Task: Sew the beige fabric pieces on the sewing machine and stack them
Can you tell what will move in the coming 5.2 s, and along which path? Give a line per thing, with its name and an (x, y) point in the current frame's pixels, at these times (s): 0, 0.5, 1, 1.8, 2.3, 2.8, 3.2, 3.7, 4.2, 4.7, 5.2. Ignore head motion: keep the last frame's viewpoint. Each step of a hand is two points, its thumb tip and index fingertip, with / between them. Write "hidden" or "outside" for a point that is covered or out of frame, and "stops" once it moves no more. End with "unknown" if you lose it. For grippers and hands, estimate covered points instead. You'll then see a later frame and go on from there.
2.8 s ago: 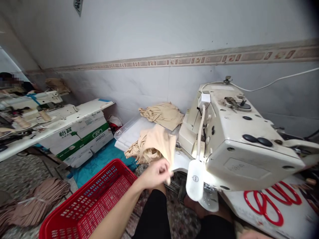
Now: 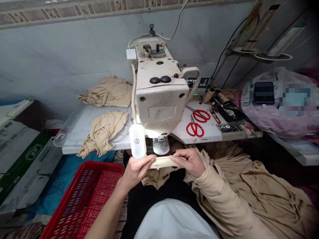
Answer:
beige fabric garment piece: (160, 170) (161, 166) (166, 159) (162, 164) (165, 160) (163, 157) (150, 161) (167, 175) (164, 177) (163, 167) (166, 159)
left hand: (152, 162)/(157, 157) (153, 150)/(151, 153) (157, 142)/(156, 145) (153, 152)/(153, 157) unknown
right hand: (171, 157)/(172, 163) (171, 147)/(171, 152) (175, 142)/(176, 147) (172, 148)/(174, 156) (174, 139)/(175, 143) (174, 141)/(174, 143) (165, 165)/(167, 169) (161, 177)/(171, 185) (169, 168)/(169, 172) (170, 154)/(170, 160) (174, 141)/(174, 144)

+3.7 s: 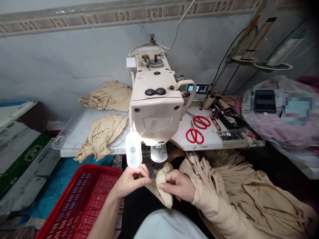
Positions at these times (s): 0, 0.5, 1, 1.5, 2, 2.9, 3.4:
beige fabric garment piece: (163, 185) (160, 186) (160, 176) (163, 167) (164, 164) (160, 185) (159, 179)
left hand: (154, 182)/(153, 184) (155, 173)/(153, 181) (148, 164)/(150, 165) (151, 148)/(147, 152) unknown
right hand: (157, 187)/(167, 195) (166, 177)/(167, 181) (167, 163)/(167, 169) (172, 148)/(172, 152) (174, 148)/(174, 151) (160, 192)/(167, 197) (177, 157)/(180, 161)

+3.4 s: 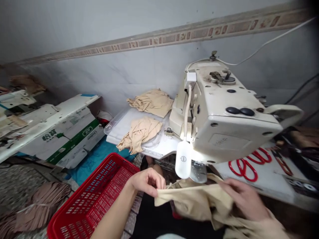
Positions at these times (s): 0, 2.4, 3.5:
beige fabric garment piece: (194, 200) (190, 179) (196, 214)
left hand: (159, 198)/(159, 196) (176, 165)/(174, 165) (196, 202)/(190, 206)
right hand: (220, 185)/(221, 192) (217, 177)/(211, 175) (199, 209)/(198, 213)

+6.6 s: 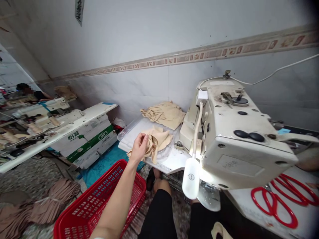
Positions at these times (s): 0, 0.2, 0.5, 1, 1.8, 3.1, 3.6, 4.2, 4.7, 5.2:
beige fabric garment piece: (154, 141) (156, 147) (167, 209) (175, 208) outside (208, 215) (213, 214) (194, 204) (206, 231) outside
left hand: (148, 135)/(148, 138) (152, 150)/(152, 152) (169, 191)/(171, 182) (173, 190)/(175, 192) (208, 226)/(202, 231) (202, 186)/(196, 184) (211, 183)/(194, 186) (182, 186)/(179, 186) (199, 237)/outside (208, 236)/(199, 237)

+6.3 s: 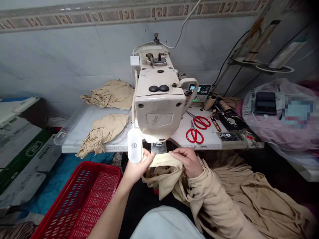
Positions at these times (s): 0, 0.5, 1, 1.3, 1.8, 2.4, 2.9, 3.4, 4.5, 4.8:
beige fabric garment piece: (163, 173) (165, 165) (162, 166) (156, 166) (160, 191) (160, 179) (163, 185) (164, 181) (162, 172) (163, 168)
right hand: (170, 153)/(170, 157) (173, 143)/(173, 146) (173, 149)/(173, 154) (171, 167)/(170, 166) (160, 180)/(165, 185) (166, 161)/(166, 157) (165, 181)/(170, 190) (163, 171)/(165, 176) (168, 153)/(169, 159) (170, 149)/(171, 153)

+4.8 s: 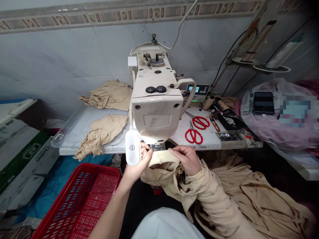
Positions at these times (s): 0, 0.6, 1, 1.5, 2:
beige fabric garment piece: (162, 170) (165, 168) (164, 165) (156, 162) (154, 162)
right hand: (169, 150)/(170, 154) (172, 146)/(172, 149) (172, 145)/(172, 149) (175, 151)/(174, 151) (158, 172)/(155, 169)

